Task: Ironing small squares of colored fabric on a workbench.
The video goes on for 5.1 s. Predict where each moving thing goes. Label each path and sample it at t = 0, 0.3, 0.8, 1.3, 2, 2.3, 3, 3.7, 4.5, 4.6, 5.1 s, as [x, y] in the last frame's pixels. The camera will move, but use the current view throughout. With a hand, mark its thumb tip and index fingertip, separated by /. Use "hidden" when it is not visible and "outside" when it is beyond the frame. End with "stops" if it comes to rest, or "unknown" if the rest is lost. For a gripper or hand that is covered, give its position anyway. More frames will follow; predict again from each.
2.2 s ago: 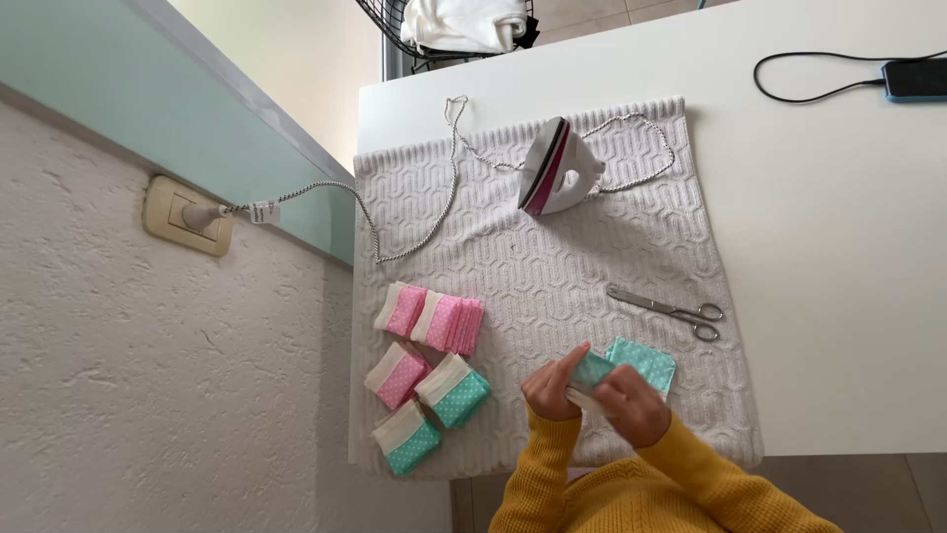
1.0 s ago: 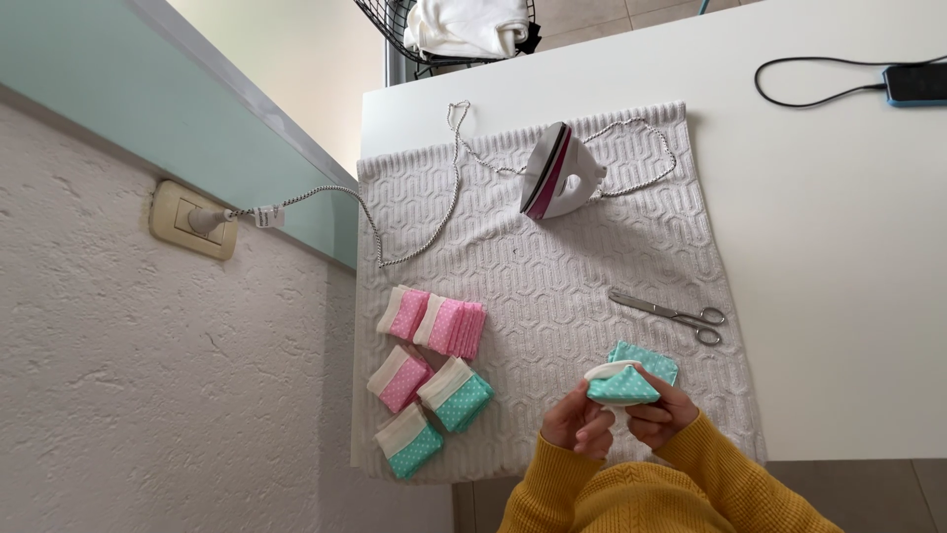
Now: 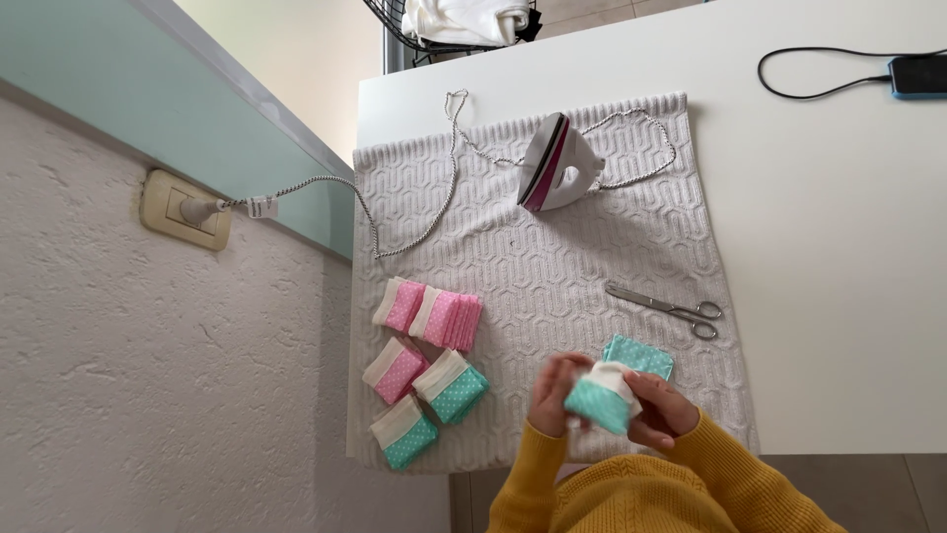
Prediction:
teal dotted and cream fabric pouch: [604, 397] [606, 371] [606, 394] [588, 392] [577, 391] [584, 404] [549, 410] [445, 397] [456, 377] [455, 374] [452, 388]
left hand: [567, 364]/[583, 361] [598, 403]/[588, 390] [570, 387]/[572, 375] [559, 388]/[562, 386] [552, 392]/[557, 371] [561, 401]/[560, 365] [512, 408]/[520, 412] [424, 417]/[412, 417] [473, 372]/[437, 353] [466, 375]/[431, 358] [616, 389]/[614, 380]
right hand: [632, 371]/[610, 399] [637, 371]/[616, 388] [623, 384]/[620, 371] [620, 391]/[627, 380] [649, 358]/[644, 345] [635, 372]/[629, 347] [542, 375]/[548, 374] [432, 385]/[409, 358] [650, 368]/[651, 360] [630, 394]/[634, 382] [637, 389]/[635, 379]

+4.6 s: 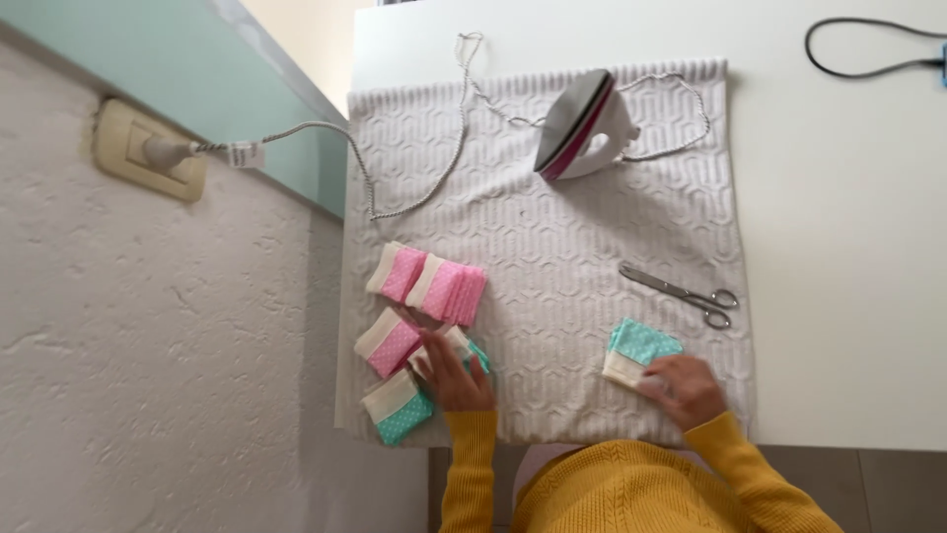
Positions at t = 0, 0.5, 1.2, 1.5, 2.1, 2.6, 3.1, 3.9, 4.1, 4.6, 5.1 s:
teal dotted and cream fabric pouch: [639, 355] [653, 354] [653, 358] [640, 363] [657, 361] [646, 360] [658, 361] [657, 369] [649, 367] [648, 373] [653, 396]
left hand: [475, 355]/[439, 335] [633, 379]/[632, 370] [634, 340]/[622, 335] [628, 335]/[615, 335] [647, 372]/[653, 371] [601, 337]/[620, 355] [619, 351]/[655, 374] [625, 357]/[642, 346] [658, 397]/[643, 360] [633, 384]/[618, 375] [642, 383]/[639, 368]
right hand: [644, 383]/[650, 371] [651, 378]/[649, 367] [642, 374]/[653, 366] [628, 380]/[643, 371] [653, 345]/[652, 325] [675, 359]/[647, 356] [668, 340]/[657, 350] [687, 351]/[660, 363] [682, 350]/[654, 375] [663, 374]/[664, 359] [668, 374]/[665, 355]

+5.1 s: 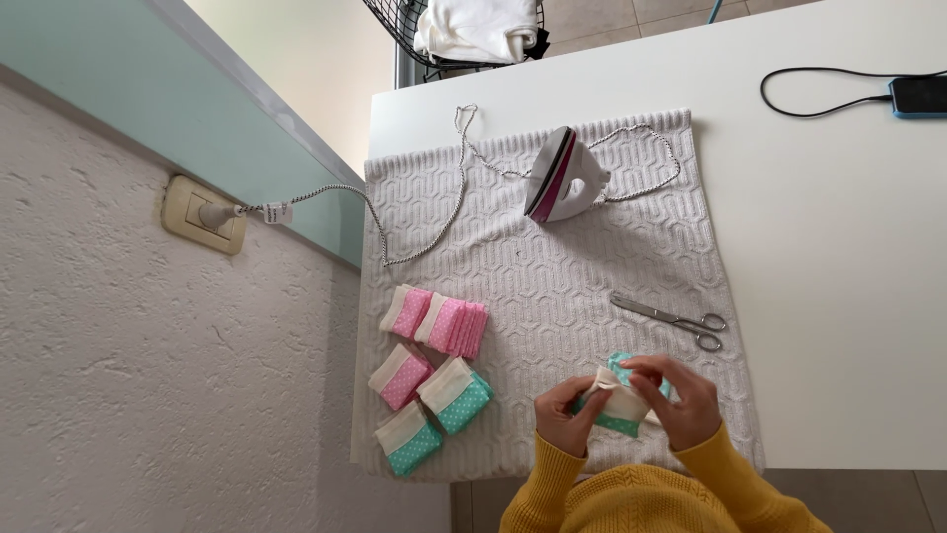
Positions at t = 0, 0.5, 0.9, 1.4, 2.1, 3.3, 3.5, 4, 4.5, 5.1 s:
teal dotted and cream fabric pouch: [616, 403] [612, 412] [611, 417] [587, 414] [565, 425] [458, 396] [469, 406] [490, 419] [464, 395] [481, 373]
left hand: [606, 392]/[604, 379] [599, 388]/[595, 382] [597, 400]/[592, 402] [567, 395]/[564, 393] [523, 404]/[522, 405] [433, 411]/[429, 406] [428, 408]/[410, 392] [439, 396]/[440, 407] [424, 397]/[414, 391] [482, 374]/[450, 353]
right hand: [629, 382]/[626, 365] [612, 394]/[615, 381] [622, 399]/[624, 384] [602, 406]/[607, 395] [576, 414]/[573, 393] [473, 391]/[469, 390] [473, 415]/[471, 400] [490, 408]/[494, 403] [460, 378]/[467, 373] [517, 367]/[511, 361]

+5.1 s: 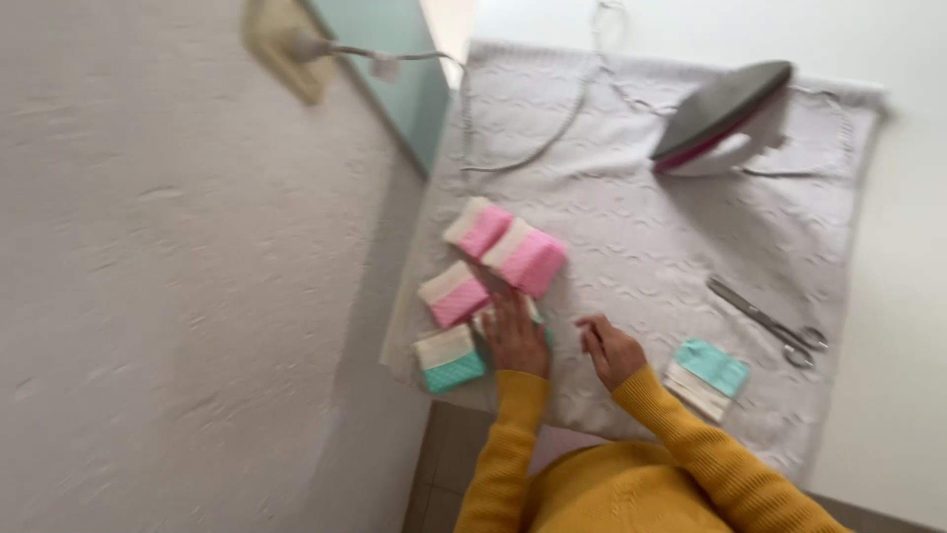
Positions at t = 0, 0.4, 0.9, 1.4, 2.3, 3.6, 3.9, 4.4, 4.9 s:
teal dotted and cream fabric pouch: [530, 321] [528, 324] [509, 329] stops
teal dotted and cream fabric pouch: [706, 378] [706, 385] [741, 356] [755, 361] [751, 392] [801, 439] [802, 438] [785, 437] [767, 429]
left hand: [543, 327]/[519, 294] [557, 326]/[528, 295] [691, 372]/[692, 366] [721, 383]/[741, 357] [733, 365]/[728, 352] [779, 425]/[790, 442] [758, 419]/[804, 441] [735, 393]/[762, 424] [718, 382]/[749, 398]
right hand: [590, 333]/[583, 325] [712, 379]/[734, 364] [707, 390]/[725, 377] [738, 383]/[743, 377] [743, 399]/[764, 392] [802, 402]/[775, 411] [804, 409]/[773, 412] [812, 421]/[793, 444] [774, 440]/[751, 435]

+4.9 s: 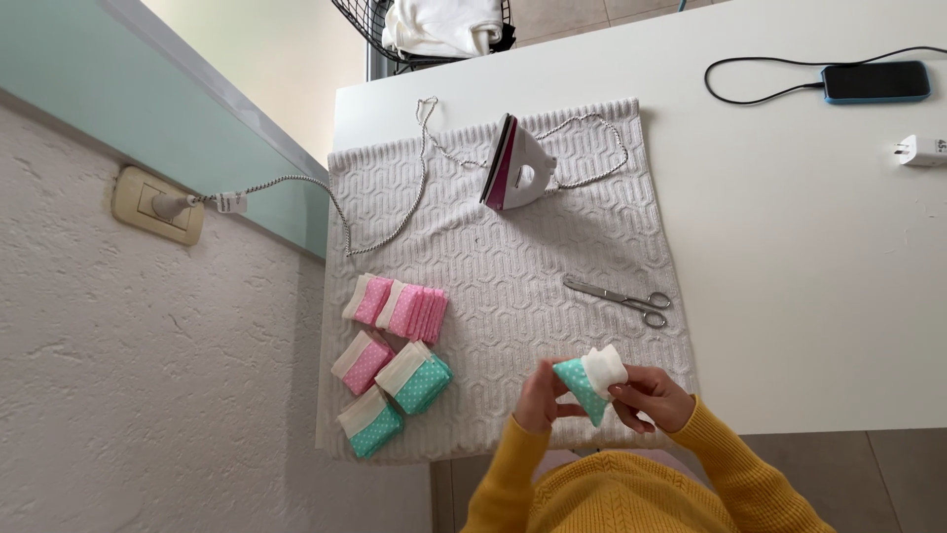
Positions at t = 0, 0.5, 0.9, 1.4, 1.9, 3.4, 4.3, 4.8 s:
teal dotted and cream fabric pouch: [592, 381] [559, 367] [566, 372] [582, 383] [569, 384] [409, 367] [416, 355] [427, 356]
metal scissors: [621, 298] [621, 298] [621, 298] [621, 298] [621, 298] [621, 298] [683, 267] [765, 263]
left hand: [539, 357]/[577, 360] [533, 356]/[553, 354] [537, 357]/[548, 351] [553, 369]/[556, 367] [521, 367]/[533, 357] [438, 365]/[399, 349] [517, 359]/[523, 330] [453, 378]/[429, 354]
right hand: [617, 389]/[602, 390] [589, 388]/[594, 380] [614, 362]/[615, 351] [601, 363]/[600, 358] [582, 369]/[585, 361] [448, 356]/[446, 343] [694, 287]/[693, 264] [631, 184]/[643, 149]

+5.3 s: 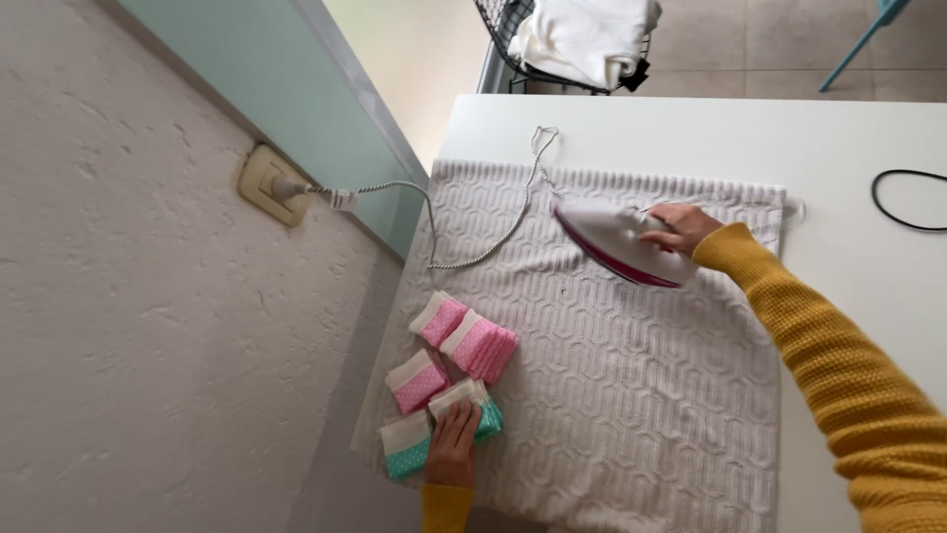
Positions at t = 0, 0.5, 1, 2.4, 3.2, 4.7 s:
teal dotted and cream fabric pouch: [466, 410] [508, 398] [603, 395] [609, 393] [607, 391] [596, 373]
white and magenta iron: [627, 246] [655, 278] [649, 271] [645, 266] [645, 266] [642, 380]
left hand: [478, 443]/[474, 418] [508, 416]/[509, 389] [614, 445]/[625, 420] [629, 442]/[620, 395] [610, 408]/[595, 367] [579, 402]/[554, 367]
right hand: [640, 238]/[650, 237] [661, 242]/[660, 232] [660, 275]/[630, 236] [688, 407]/[723, 377] [598, 411]/[624, 369] [651, 379]/[672, 375]

